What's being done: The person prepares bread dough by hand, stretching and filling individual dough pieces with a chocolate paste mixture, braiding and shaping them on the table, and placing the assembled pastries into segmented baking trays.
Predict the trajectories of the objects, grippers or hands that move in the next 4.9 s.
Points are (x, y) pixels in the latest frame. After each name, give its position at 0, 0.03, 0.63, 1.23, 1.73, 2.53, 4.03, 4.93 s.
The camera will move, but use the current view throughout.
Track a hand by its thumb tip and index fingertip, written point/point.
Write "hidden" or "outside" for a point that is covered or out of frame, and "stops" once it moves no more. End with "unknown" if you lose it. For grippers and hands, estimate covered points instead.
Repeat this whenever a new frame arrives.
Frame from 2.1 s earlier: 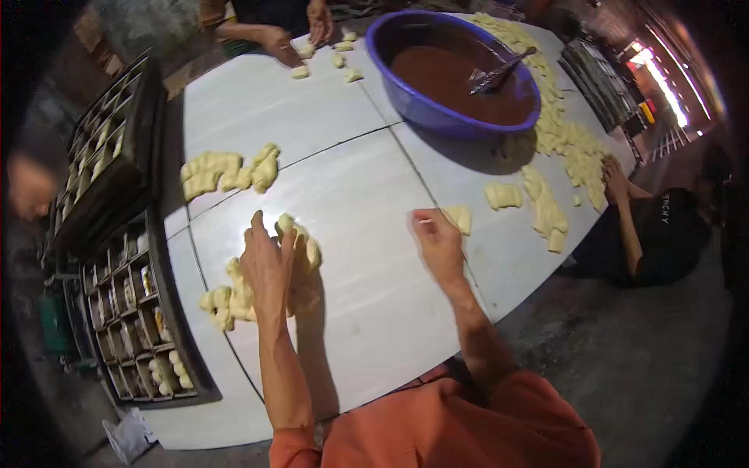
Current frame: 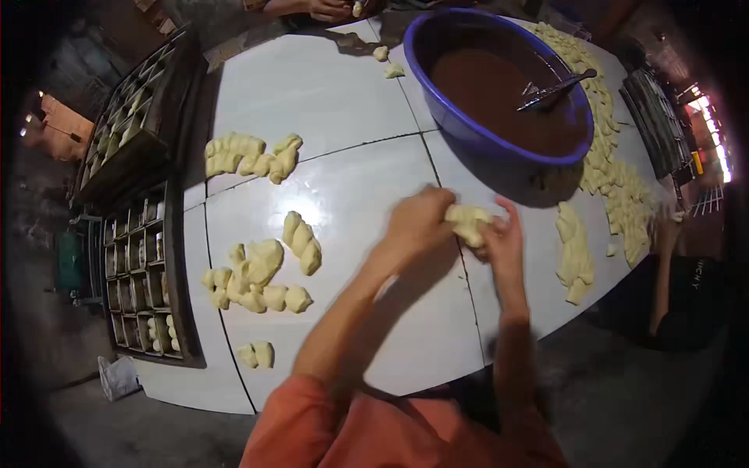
short segmented dough strip: (468, 222) (445, 220) (323, 206) stops
long lumpy dough strip: (575, 252) (575, 252) (575, 252) (575, 249) (570, 257) (401, 216) (391, 206) (391, 206)
small dough lump: hidden hidden hidden hidden hidden (437, 237) (456, 253) (456, 253)
left hand: (456, 228)/(455, 203) (430, 226)/(430, 199) (363, 222)/(365, 175) (569, 259)/(567, 222) (570, 237)/(571, 220) (387, 194)/(377, 151) (426, 287)/(427, 271) (466, 280)/(437, 222)
right hand: (484, 223)/(490, 208) (462, 220)/(468, 201) (448, 232)/(453, 221) (579, 270)/(594, 271) (569, 263)/(576, 257) (426, 239)/(430, 222) (445, 274)/(431, 254) (455, 238)/(442, 226)

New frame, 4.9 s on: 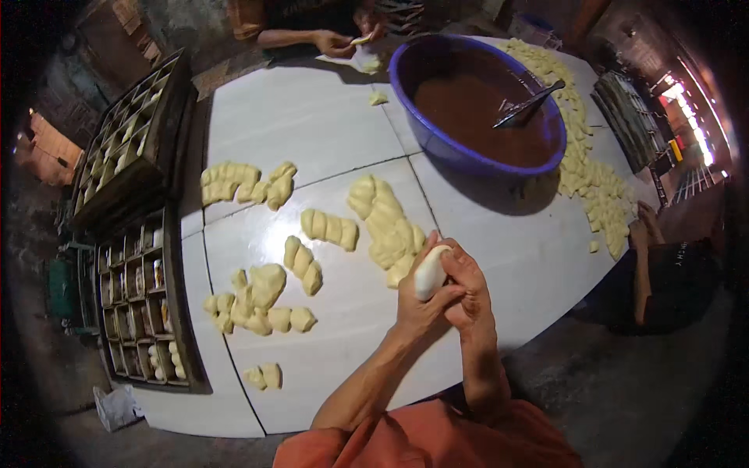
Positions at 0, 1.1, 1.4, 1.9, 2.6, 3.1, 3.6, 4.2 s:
small dough piece: (431, 273) (490, 141) (420, 244) (341, 294) (337, 323) (347, 324) (350, 341) hidden
left hand: (462, 285)/(431, 237) (422, 290)/(414, 270) (404, 248)/(424, 245) (343, 299)/(345, 286) (333, 307)/(344, 299) (349, 323)/(355, 310) (347, 337)/(342, 320) (292, 329)/(283, 310)
right hand: (449, 248)/(437, 239) (479, 133)/(477, 137) (435, 215)/(427, 212) (352, 310)/(353, 284) (343, 333)/(339, 315) (353, 308)/(363, 305) (360, 334)/(360, 325) (314, 311)/(322, 303)

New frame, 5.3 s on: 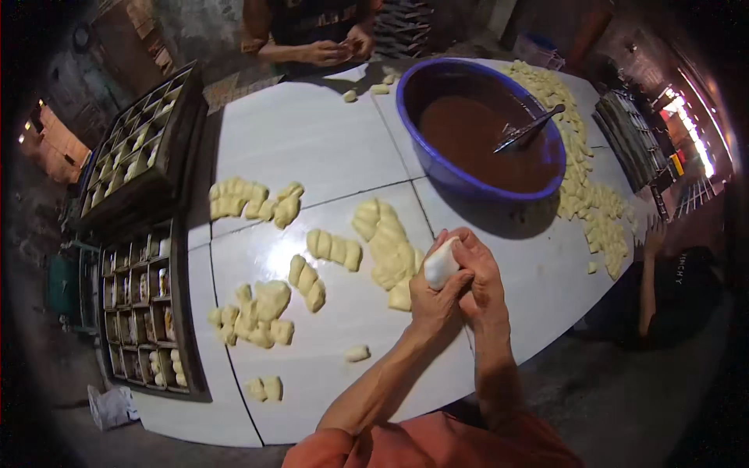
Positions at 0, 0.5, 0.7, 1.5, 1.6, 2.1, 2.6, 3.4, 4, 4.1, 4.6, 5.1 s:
small dough piece: (440, 264) (473, 174) (476, 168) (361, 276) (350, 281) (348, 305) (356, 321) hidden hidden hidden (351, 337) (351, 337)
small dough piece: (282, 332) (282, 332) (282, 332) (282, 332) (282, 332) (282, 332) (282, 332) (282, 329) (345, 331) (353, 325) (393, 294) (473, 163)
left hand: (468, 274)/(448, 239) (424, 281)/(421, 269) (424, 280)/(423, 273) (349, 285)/(353, 276) (348, 286)/(351, 277) (338, 291)/(344, 284) (353, 322)/(360, 307) (269, 339)/(263, 327) (336, 331)/(335, 321) (343, 327)/(344, 316) (420, 306)/(388, 249) (400, 282)/(397, 269)
right hand: (460, 239)/(454, 236) (468, 175)/(469, 175) (468, 154)/(469, 160) (359, 297)/(356, 266) (356, 294)/(353, 274) (352, 318)/(344, 291) (355, 305)/(365, 303) (295, 339)/(295, 321) (344, 343)/(339, 303) (353, 333)/(350, 300) (401, 281)/(400, 269) (469, 153)/(469, 155)

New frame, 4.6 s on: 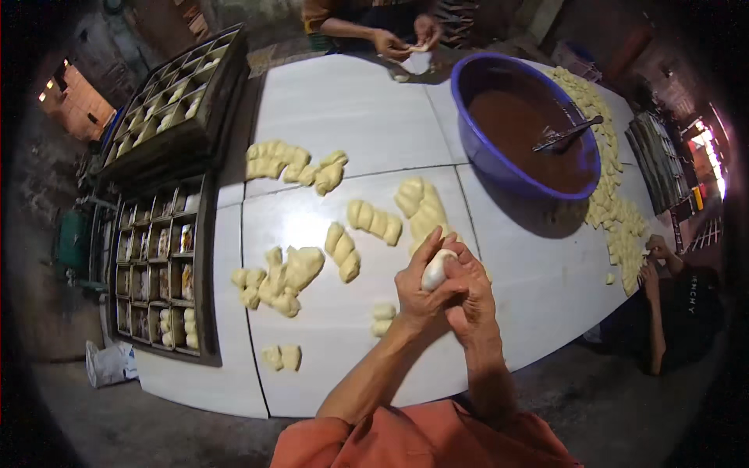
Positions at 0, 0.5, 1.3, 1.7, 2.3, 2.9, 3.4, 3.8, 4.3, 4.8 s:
small dough piece: (382, 328) (382, 328) (382, 328) (382, 328) (382, 328) (382, 328) (384, 327) (370, 364) stops
small dough piece: (383, 311) (383, 311) (383, 311) (383, 311) (383, 311) (383, 311) (383, 311) (366, 352) stops
small dough piece: (437, 270) (517, 157) (437, 231) (384, 251) (374, 276) (386, 290) (387, 298) (367, 339) (370, 332) (370, 332)
small dough piece: hidden hidden hidden hidden hidden hidden hidden hidden (376, 272) (417, 298)
left hand: (464, 284)/(434, 226) (439, 261)/(436, 248) (421, 235)/(432, 234) (377, 259)/(376, 247) (367, 258)/(373, 255) (387, 285)/(395, 279) (387, 327)/(365, 291) (372, 365)/(350, 337) (348, 270)/(351, 251) (409, 299)/(407, 291)
right hand: (446, 258)/(445, 247) (514, 147)/(513, 149) (455, 219)/(449, 207) (383, 266)/(386, 252) (380, 284)/(377, 271) (389, 275)/(398, 272) (396, 298)/(394, 290) (369, 327)/(373, 321) (376, 276)/(378, 266) (418, 296)/(419, 284)

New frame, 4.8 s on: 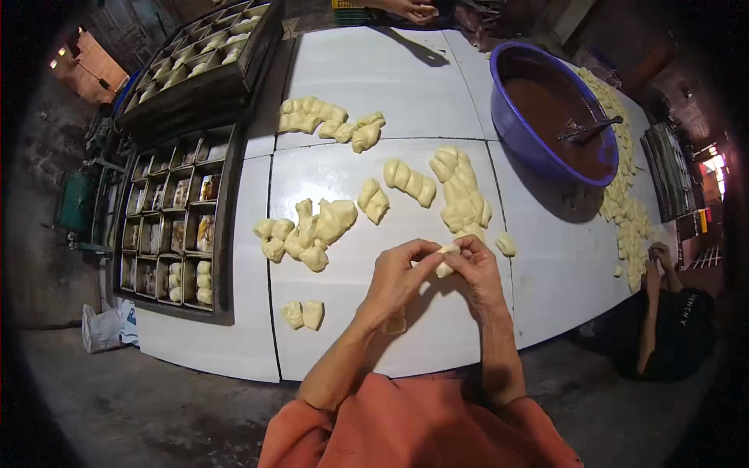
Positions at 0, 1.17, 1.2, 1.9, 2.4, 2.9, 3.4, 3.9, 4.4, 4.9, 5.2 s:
small dough piece: (447, 260) (541, 151) (539, 149) (455, 232) (414, 246) (420, 259) (422, 280) (421, 323) stops
small dough piece: (312, 314) (312, 314) (312, 314) (312, 314) (312, 314) (312, 314) (312, 314) (312, 312) (311, 311) (379, 291) (422, 274)
left hand: (441, 258)/(437, 252) (471, 249)/(467, 234) (469, 250)/(465, 235) (434, 230)/(439, 226) (411, 243)/(413, 233) (416, 259)/(421, 249) (426, 278)/(427, 274) (318, 302)/(310, 285) (297, 318)/(290, 301) (337, 306)/(326, 285) (410, 284)/(410, 272)
right hand: (449, 257)/(448, 247) (538, 154)/(537, 156) (539, 151)/(538, 154) (468, 231)/(468, 210) (416, 251)/(415, 249) (420, 265)/(426, 252) (429, 274)/(437, 266) (430, 322)/(432, 311) (310, 321)/(319, 300) (390, 285)/(392, 274) (428, 269)/(433, 257)

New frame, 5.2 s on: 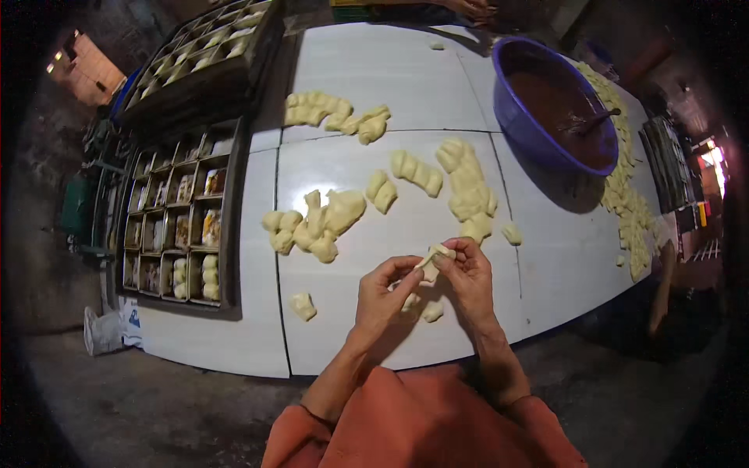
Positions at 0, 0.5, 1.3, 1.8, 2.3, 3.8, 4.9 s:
small dough piece: (433, 262) (510, 220) (560, 133) (469, 212) (428, 216) (429, 301) hidden
small dough piece: (303, 305) (303, 305) (303, 305) (303, 305) (303, 305) (303, 305) (407, 273)
left hand: (421, 273)/(421, 261) (528, 241)/(505, 191) (480, 225)/(477, 216) (448, 216)/(457, 216) (425, 219)/(421, 208) (382, 271)/(376, 256) (394, 282)/(374, 248)
right hand: (439, 258)/(443, 246) (530, 201)/(515, 198) (554, 117)/(551, 122) (488, 189)/(476, 193) (434, 226)/(432, 217) (437, 302)/(433, 290) (412, 276)/(410, 266)

